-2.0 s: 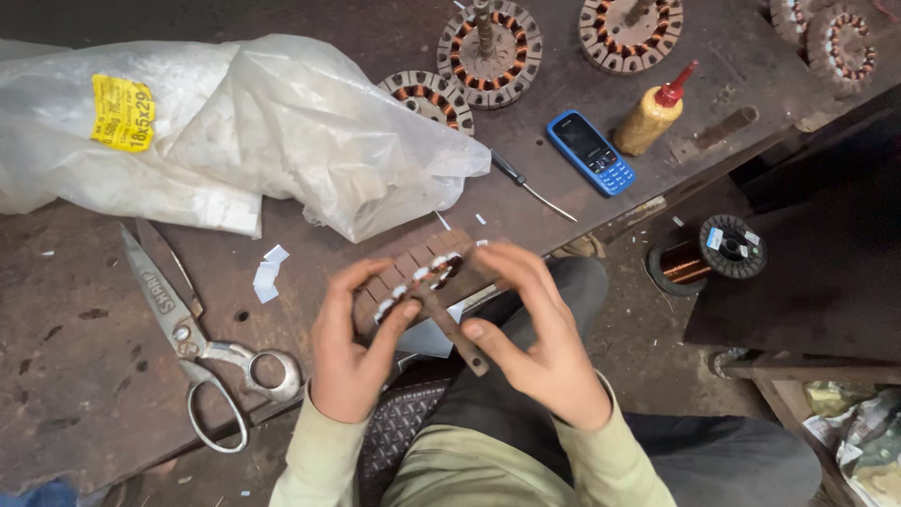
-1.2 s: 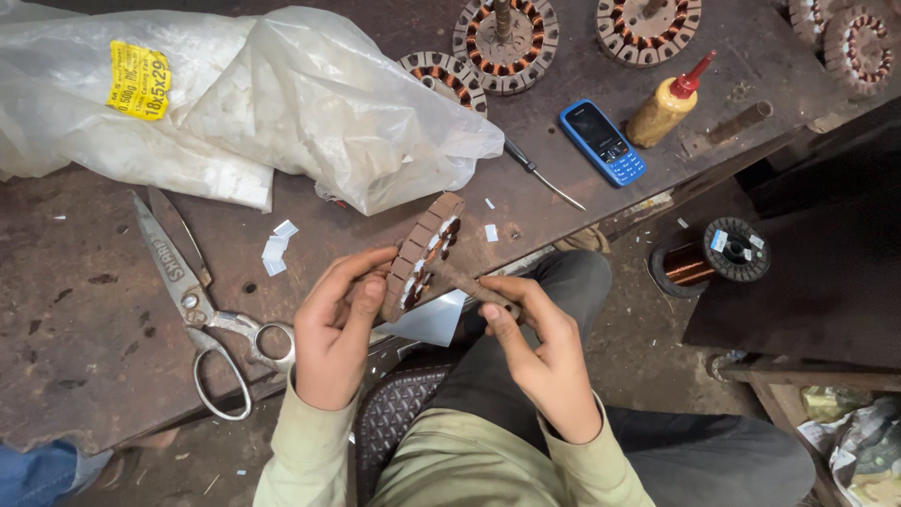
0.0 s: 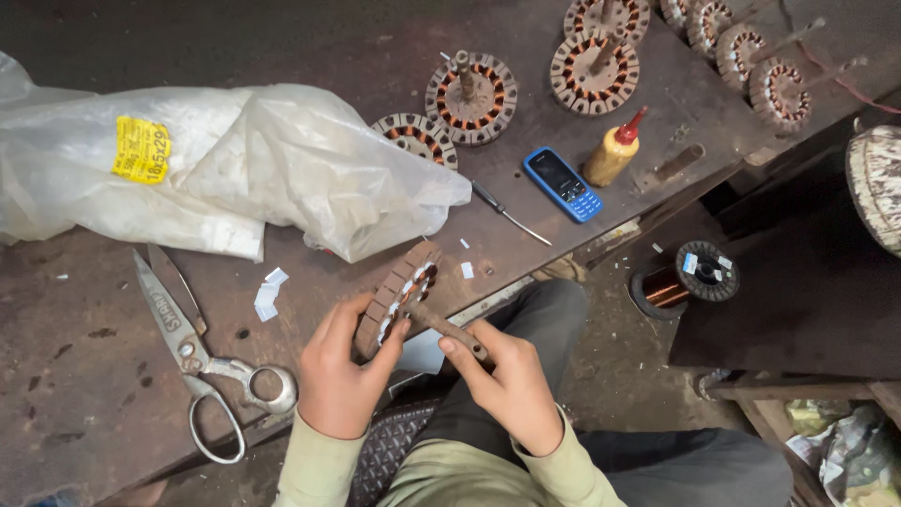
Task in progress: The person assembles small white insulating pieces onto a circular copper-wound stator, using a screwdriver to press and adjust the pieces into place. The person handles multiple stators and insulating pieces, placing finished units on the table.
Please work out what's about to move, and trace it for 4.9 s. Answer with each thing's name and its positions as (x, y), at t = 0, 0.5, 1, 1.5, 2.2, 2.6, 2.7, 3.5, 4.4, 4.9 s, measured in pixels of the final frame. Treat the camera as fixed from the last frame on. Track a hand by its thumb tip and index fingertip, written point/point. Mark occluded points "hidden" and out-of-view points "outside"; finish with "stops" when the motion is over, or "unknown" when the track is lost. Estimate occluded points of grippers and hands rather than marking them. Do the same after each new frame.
copper-wound stator with shaft: (400, 299) (433, 312) (559, 74) (500, 21) (489, 49) stops
copper-wound stator with shaft: (594, 73) (594, 73) (594, 73) (594, 73) (581, 77) (593, 65) (593, 52) (447, 262) (335, 295) (333, 295)
left hand: (401, 328)/(375, 302) (430, 312)/(410, 290) (445, 290)/(432, 247) (440, 287)/(435, 270) (444, 281)/(441, 258) (447, 280)/(445, 258) (448, 281)/(446, 258) (409, 316)/(399, 289) (361, 308)/(337, 296) (336, 306)/(340, 296)
right hand: (448, 344)/(468, 359) (487, 315)/(509, 345) outside/(623, 49) outside/(529, 3) (590, 85)/(607, 69) (603, 47)/(625, 30) (603, 35)/(625, 19) (448, 205)/(475, 215) (366, 304)/(374, 274) (361, 293)/(352, 282)

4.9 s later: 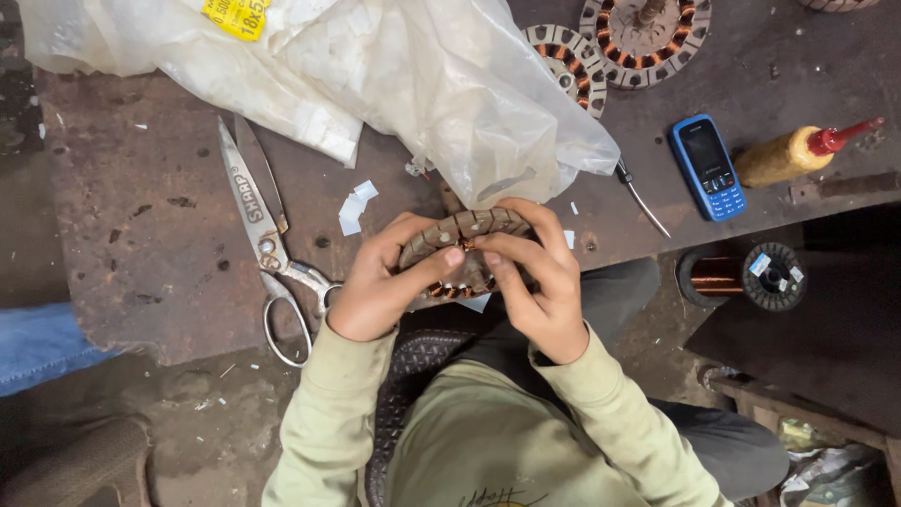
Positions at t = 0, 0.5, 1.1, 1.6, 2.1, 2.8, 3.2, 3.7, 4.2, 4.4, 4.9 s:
copper-wound stator with shaft: (465, 251) (474, 255) (484, 253) (498, 265) (523, 281) (523, 281) (523, 281) (523, 281) (523, 281) (488, 262) (484, 268)
small white insulating piece: (365, 192) (365, 192) (360, 180) (439, 220) (490, 248) (504, 239) (514, 239) (520, 225) (545, 219) (524, 232) (508, 266)
left hand: (455, 257)/(456, 242) (439, 242)/(439, 216) (367, 196)/(357, 177) (430, 233)/(427, 213) (477, 271)/(485, 249) (497, 259)/(494, 239) (508, 259)/(507, 244) (516, 255)/(518, 220) (468, 242)/(458, 221) (489, 249)/(474, 219) (486, 281)/(477, 242)
right hand: (490, 253)/(486, 239) (508, 246)/(507, 230) (508, 267)/(514, 238) (518, 282)/(531, 260) (513, 270)/(508, 250) (539, 265)/(524, 257) (539, 264)/(540, 257) (544, 249)/(540, 237) (555, 243)/(560, 226) (542, 247)/(542, 237) (540, 288)/(534, 277)

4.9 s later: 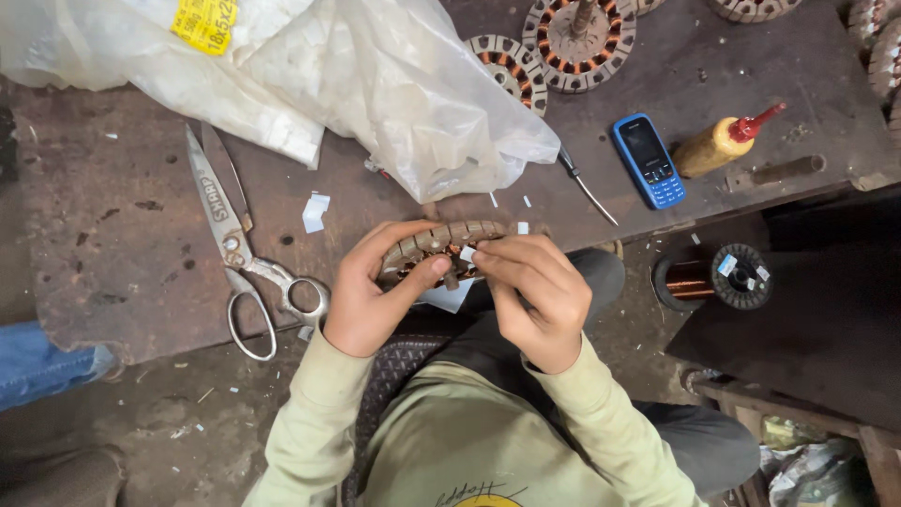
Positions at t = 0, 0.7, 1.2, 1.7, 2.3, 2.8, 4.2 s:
copper-wound stator with shaft: (442, 253) (450, 261) (457, 267) (460, 268) (456, 265) (480, 267) (476, 303)
small white insulating piece: (467, 253) (478, 270) (481, 271) (483, 270) (477, 262) (495, 279) hidden
left hand: (445, 266)/(436, 231) (457, 280)/(450, 244) (468, 284)/(457, 248) (471, 281)/(460, 243) (462, 288)/(458, 236) (497, 290)/(478, 244) (481, 325)/(470, 279)
right hand: (493, 268)/(484, 255) (504, 284)/(495, 276) (500, 284)/(501, 277) (497, 289)/(494, 270) (477, 292)/(473, 266) (483, 316)/(537, 243) (470, 349)/(492, 277)

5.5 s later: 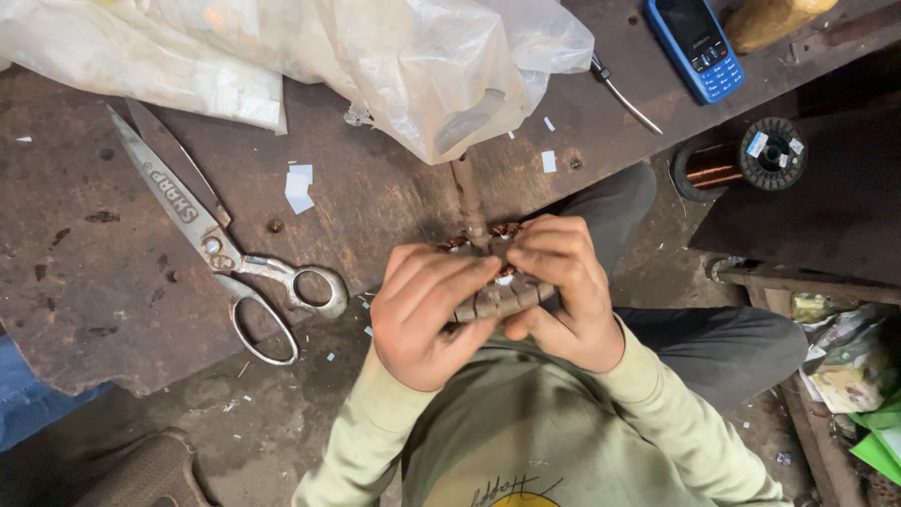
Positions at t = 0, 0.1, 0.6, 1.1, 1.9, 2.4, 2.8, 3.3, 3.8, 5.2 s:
copper-wound stator with shaft: (493, 286) (489, 279) (479, 263) (477, 245) (460, 227) (435, 168) (434, 181) (434, 189) (434, 189) hidden
small white insulating piece: (504, 279) (496, 269) (493, 250) hidden hidden hidden hidden hidden hidden hidden
small white insulating piece: (298, 177) (298, 177) (298, 177) (298, 177) (298, 177) (290, 178) (284, 178) (417, 164) (451, 188) hidden
left hand: (499, 313)/(487, 264) (490, 303)/(479, 256) (488, 287)/(475, 241) (489, 285)/(482, 235) (467, 266)/(460, 224) (337, 180)/(327, 147) (276, 178)/(282, 153) (405, 186)/(397, 154) (405, 205)/(405, 187) unknown
right hand: (500, 340)/(515, 252) (493, 330)/(515, 245) (483, 298)/(512, 224) (505, 260)/(504, 214) (500, 251)/(504, 241) (487, 160)/(471, 136) (447, 237)/(454, 163) (453, 203)/(464, 157) (509, 201)/(507, 191) (521, 152)/(501, 152)

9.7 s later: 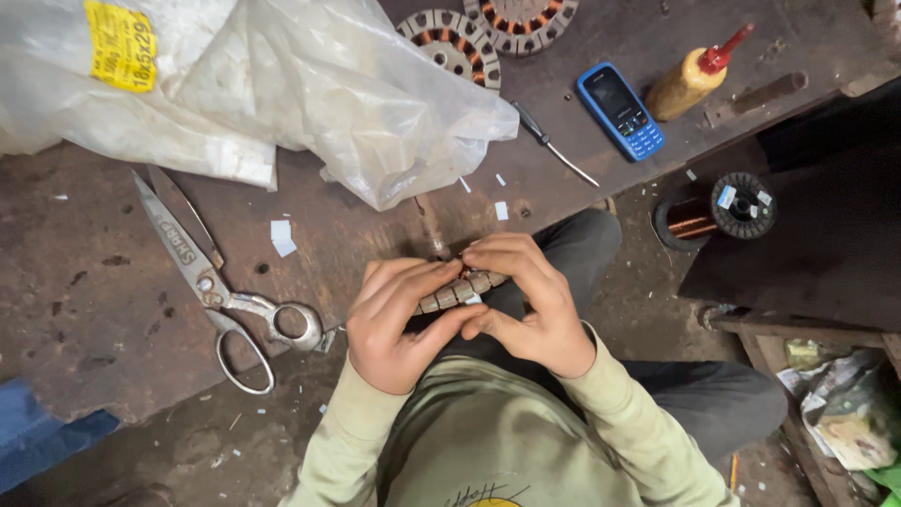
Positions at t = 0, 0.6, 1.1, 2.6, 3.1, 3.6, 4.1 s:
copper-wound stator with shaft: (458, 289) (465, 309) (461, 293) (415, 228) (398, 236) (414, 219) (422, 222)
small white insulating piece: (280, 230) (280, 230) (280, 230) (269, 241) (278, 240) (255, 247) (336, 253)
left hand: (472, 311)/(448, 269) (466, 322)/(450, 284) (460, 304)/(441, 273) (250, 233)/(246, 226) (264, 237)/(260, 229) (240, 255)/(231, 245) (323, 272)/(315, 253)
right hand: (463, 329)/(474, 257) (464, 334)/(477, 276) (456, 323)/(471, 261) (453, 233)/(434, 191) (424, 239)/(399, 210) (452, 241)/(441, 198) (425, 256)/(422, 229)

